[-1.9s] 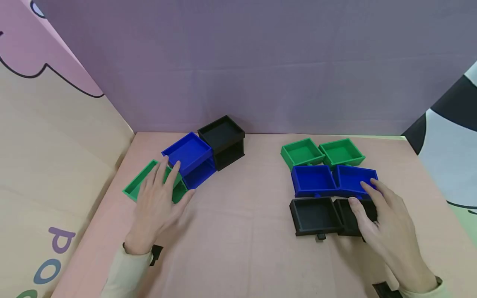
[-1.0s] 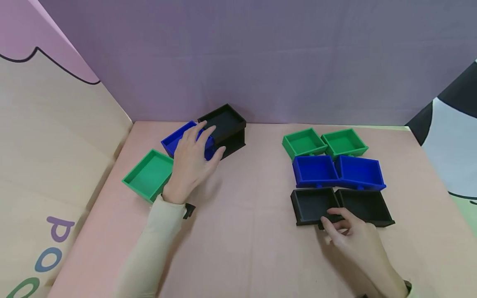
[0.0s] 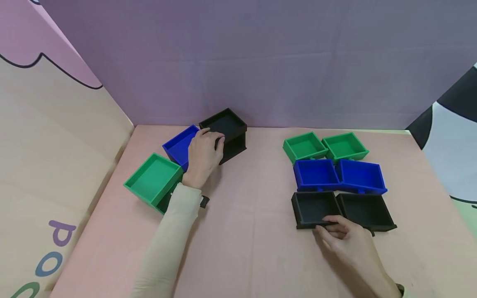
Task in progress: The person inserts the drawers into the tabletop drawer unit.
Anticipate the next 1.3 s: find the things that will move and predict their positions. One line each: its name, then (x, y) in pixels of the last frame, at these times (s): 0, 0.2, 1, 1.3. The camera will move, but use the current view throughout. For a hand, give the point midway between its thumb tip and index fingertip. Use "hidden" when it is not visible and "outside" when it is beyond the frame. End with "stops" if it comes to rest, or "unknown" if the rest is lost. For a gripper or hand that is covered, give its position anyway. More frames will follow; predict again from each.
black plastic drawer: (316, 209) (314, 208) (312, 202) (301, 202)

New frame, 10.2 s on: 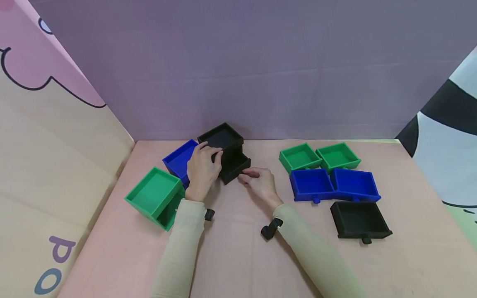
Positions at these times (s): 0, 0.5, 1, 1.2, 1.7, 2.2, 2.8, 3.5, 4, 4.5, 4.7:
right hand: (249, 173) (249, 172) (248, 172) (247, 171) (246, 170) (245, 169) (244, 168) (242, 166) (244, 173) (261, 178) (275, 181)

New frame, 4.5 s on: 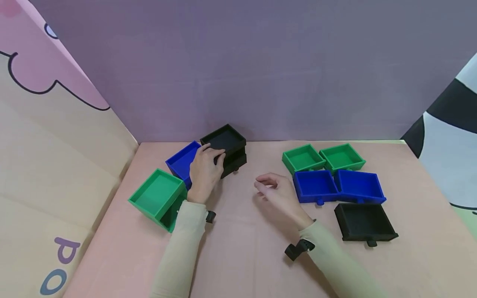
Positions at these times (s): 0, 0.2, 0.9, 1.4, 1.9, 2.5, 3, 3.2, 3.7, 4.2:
black plastic drawer: (365, 222) (365, 222) (365, 222) (365, 222) (365, 222) (372, 221) (362, 204) (350, 199) (323, 193) (310, 188)
right hand: (264, 180) (278, 183) (344, 201) (383, 233) (376, 240) (382, 236) (371, 222) (360, 216) (338, 209) (325, 205)

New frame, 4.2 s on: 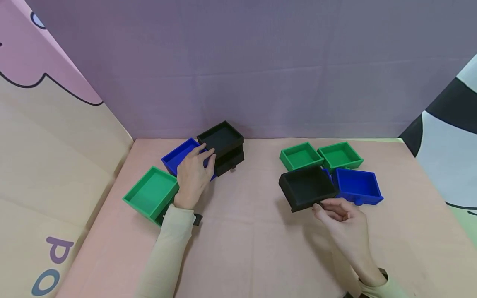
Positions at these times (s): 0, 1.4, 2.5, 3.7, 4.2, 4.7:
black plastic drawer: (308, 188) (263, 177) (243, 163) (236, 162) stops
right hand: (322, 205) (280, 189) (260, 172) (253, 172) stops

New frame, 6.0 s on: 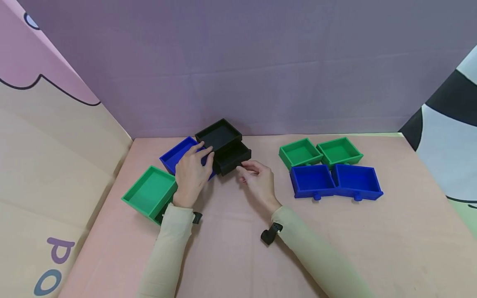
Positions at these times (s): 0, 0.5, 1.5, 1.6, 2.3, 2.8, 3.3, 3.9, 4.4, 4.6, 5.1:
right hand: (248, 166) (247, 165) (247, 164) (247, 164) (245, 162) (245, 162) (244, 161) (243, 159) (242, 157) stops

